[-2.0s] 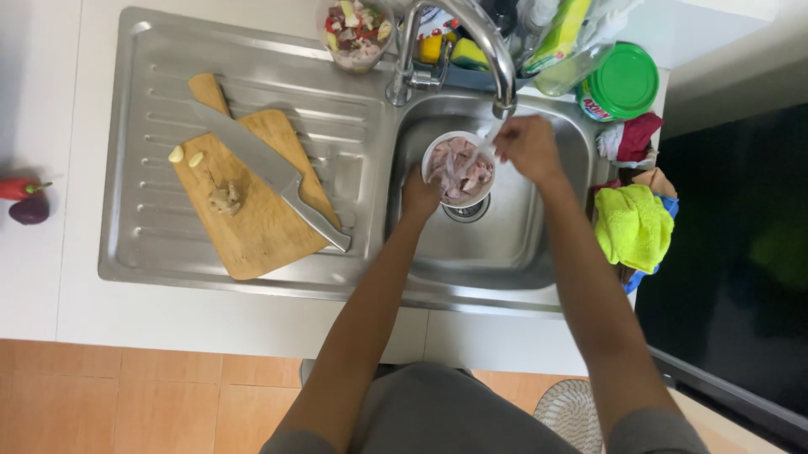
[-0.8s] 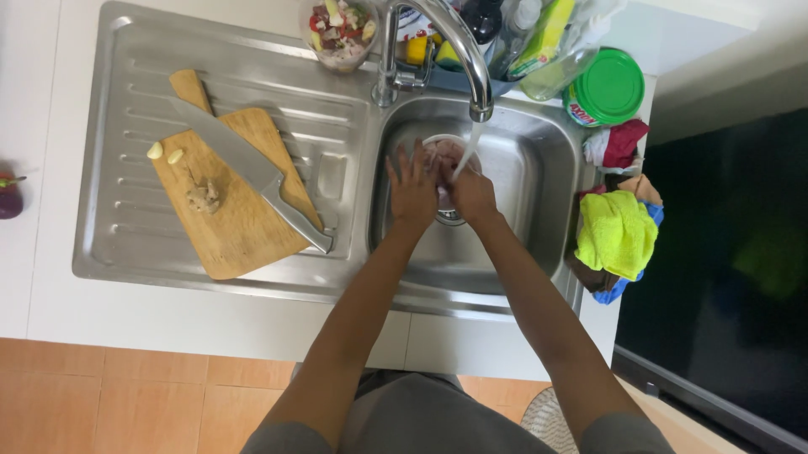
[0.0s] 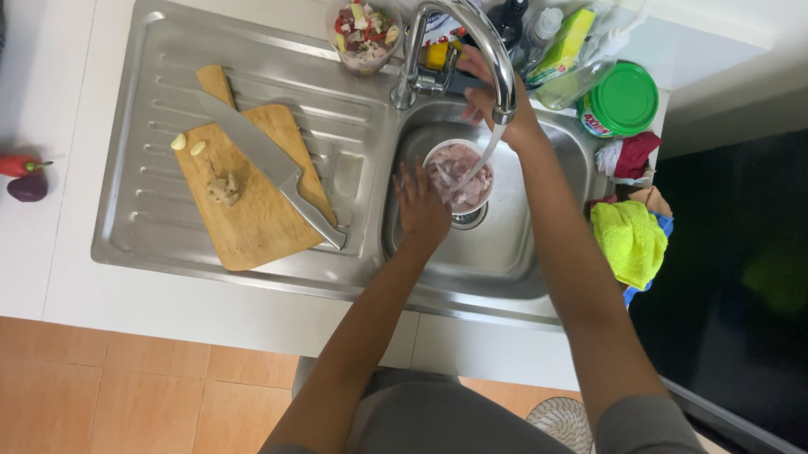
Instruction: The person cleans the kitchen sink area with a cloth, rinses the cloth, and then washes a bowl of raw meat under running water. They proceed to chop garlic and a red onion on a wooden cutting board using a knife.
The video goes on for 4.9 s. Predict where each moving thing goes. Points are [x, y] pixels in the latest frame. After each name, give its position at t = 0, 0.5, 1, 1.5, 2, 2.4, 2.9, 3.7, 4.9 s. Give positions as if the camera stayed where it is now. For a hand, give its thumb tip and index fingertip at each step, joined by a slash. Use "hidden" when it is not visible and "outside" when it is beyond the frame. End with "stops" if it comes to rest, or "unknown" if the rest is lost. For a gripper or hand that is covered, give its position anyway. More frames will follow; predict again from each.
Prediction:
large steel kitchen knife: [275, 166] [275, 166] [275, 166] [275, 166] [275, 166] [263, 161] [271, 224] [268, 232] [280, 232]
knob of ginger: [223, 187] [223, 187] [223, 187] [223, 187] [223, 187] [223, 187] [223, 187] [229, 189] [207, 155]
peeled garlic clove: [198, 148] [198, 148] [198, 148] [198, 148] [198, 148] [198, 148] [198, 148] hidden [232, 161]
chrome faucet handle: [447, 72] [450, 76] [433, 86] stops
left hand: [446, 202]/[432, 173] [464, 212]/[457, 186] [439, 235]/[441, 210] [285, 308]/[286, 295] [177, 286]/[179, 278] [132, 234]/[130, 224] [144, 172]/[132, 152] [213, 151]/[219, 143] [235, 179]/[236, 162]
right hand: [474, 94]/[470, 54] [470, 89]/[453, 55] [480, 200]/[496, 194] [388, 271]/[442, 246] [308, 250]/[314, 215] [297, 225]/[305, 204] [262, 286]/[281, 285] [266, 301]/[286, 297] [278, 297]/[287, 284]

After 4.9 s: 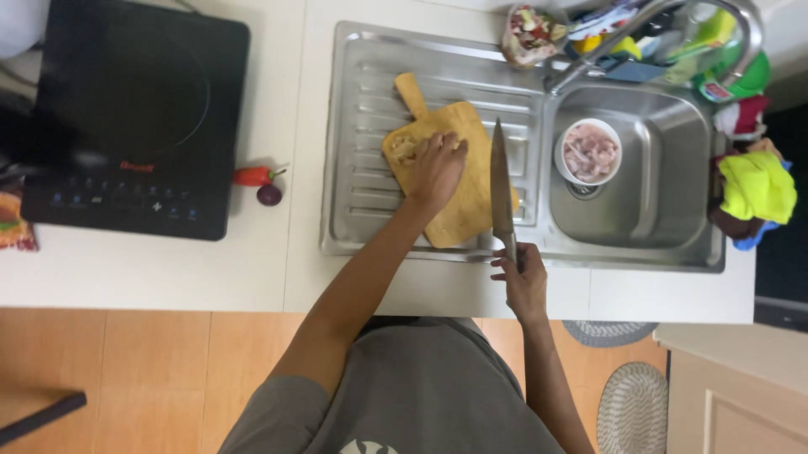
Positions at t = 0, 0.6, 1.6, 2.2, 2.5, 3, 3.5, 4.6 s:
large steel kitchen knife: [502, 202] [505, 201] [497, 204] [506, 213] [507, 214] [498, 215] [486, 214] [480, 198]
peeled garlic clove: [456, 145] [463, 151] [464, 174] [462, 183] [452, 169] [453, 176] [455, 182] [455, 182]
left hand: [462, 159]/[462, 145] [464, 150]/[460, 141] [467, 181]/[465, 167] [462, 194]/[466, 185] [454, 186]/[455, 179] [459, 179]/[455, 172] [439, 178]/[436, 171] [450, 173]/[459, 165]
right hand: [508, 256]/[510, 246] [515, 258]/[519, 246] [514, 259]/[519, 236] [520, 266]/[527, 243] [521, 269]/[528, 245] [514, 270]/[520, 246] [504, 268]/[510, 244] [498, 246]/[501, 206]

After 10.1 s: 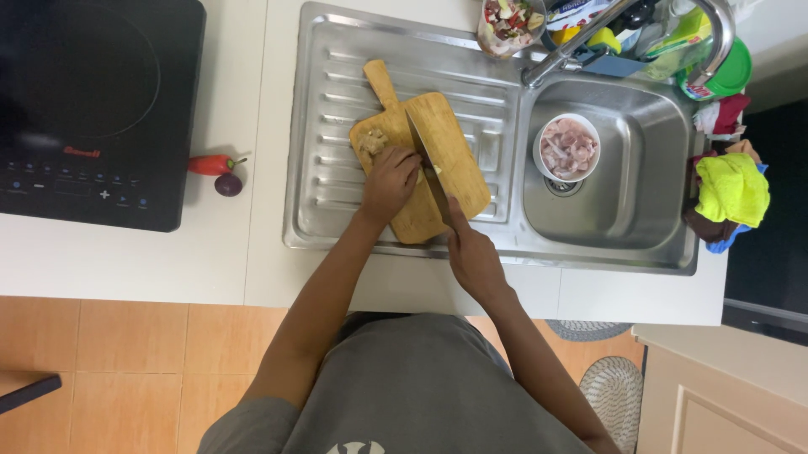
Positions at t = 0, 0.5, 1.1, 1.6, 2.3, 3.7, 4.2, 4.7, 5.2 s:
large steel kitchen knife: [436, 185] [445, 185] [441, 186] [435, 185] [455, 197] [456, 201] [458, 205] [465, 230] [451, 216]
left hand: [417, 168]/[418, 159] [421, 161]/[421, 154] [418, 161]/[417, 154] [414, 162]/[416, 156] [430, 192]/[424, 178] [432, 170]/[431, 161] [431, 170]/[430, 159] [433, 194]/[429, 189] [430, 192]/[429, 187]
right hand: [451, 237]/[457, 196] [457, 237]/[467, 194] [454, 236]/[463, 193] [451, 233]/[456, 192] [469, 241]/[475, 203] [469, 245]/[475, 205] [473, 246]/[477, 206] [477, 271]/[483, 231] [465, 262]/[471, 222]

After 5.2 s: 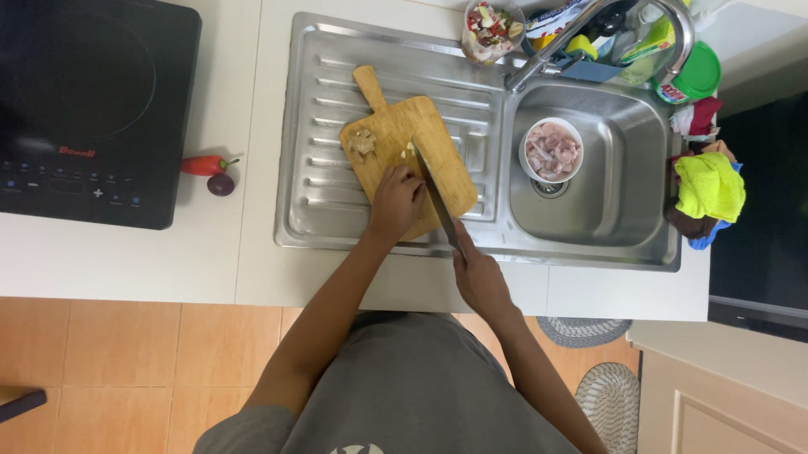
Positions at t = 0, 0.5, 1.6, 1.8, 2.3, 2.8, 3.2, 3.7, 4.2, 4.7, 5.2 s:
large steel kitchen knife: [442, 211] [447, 208] [470, 224] [450, 224] [444, 211] [441, 176] [452, 165] [436, 231] [408, 243] [408, 233] [416, 226]
peeled garlic clove: [409, 150] [409, 143] [413, 152] [412, 151] [408, 146] [406, 128] stops
peeled garlic clove: [403, 180] [403, 180] [403, 180] [403, 180] [403, 180] [390, 184] [391, 184] [393, 191] [391, 195] [393, 192] [396, 189]
left hand: [421, 188]/[420, 183] [412, 162]/[408, 155] [419, 172]/[402, 135] [418, 171]/[404, 138] [387, 159]/[385, 152] [395, 192]/[388, 177] [395, 191]/[391, 184] [391, 199]/[392, 188] [390, 206]/[392, 192] [388, 205]/[394, 191] [392, 200]/[395, 189]
right hand: [456, 255]/[461, 216] [462, 249]/[467, 212] [482, 261]/[484, 229] [463, 255]/[465, 224] [473, 248]/[467, 216] [466, 206]/[460, 174] [471, 199]/[468, 167] [449, 274]/[454, 238] [413, 290]/[426, 251] [418, 284]/[426, 244] [433, 279]/[434, 236]

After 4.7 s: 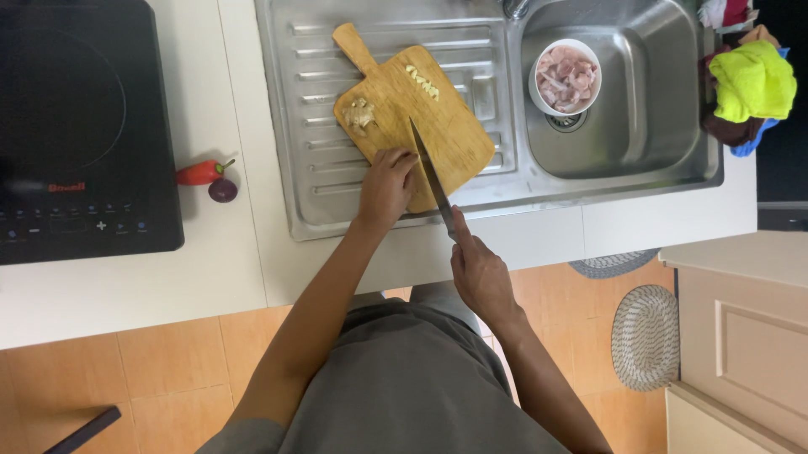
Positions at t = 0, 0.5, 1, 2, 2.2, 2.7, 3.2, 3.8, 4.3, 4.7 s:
large steel kitchen knife: [439, 198] [445, 189] [445, 177] [435, 177] [439, 184] [428, 162] [424, 165] [431, 181] [435, 184] [423, 159]
right hand: [457, 251]/[461, 206] [471, 242]/[466, 197] [476, 228]/[470, 185] [464, 236]/[460, 189] [465, 240]/[462, 194] [455, 221]/[453, 177] [452, 222]/[449, 180] [455, 233]/[452, 189] [459, 235]/[457, 190] [447, 216]/[447, 173]

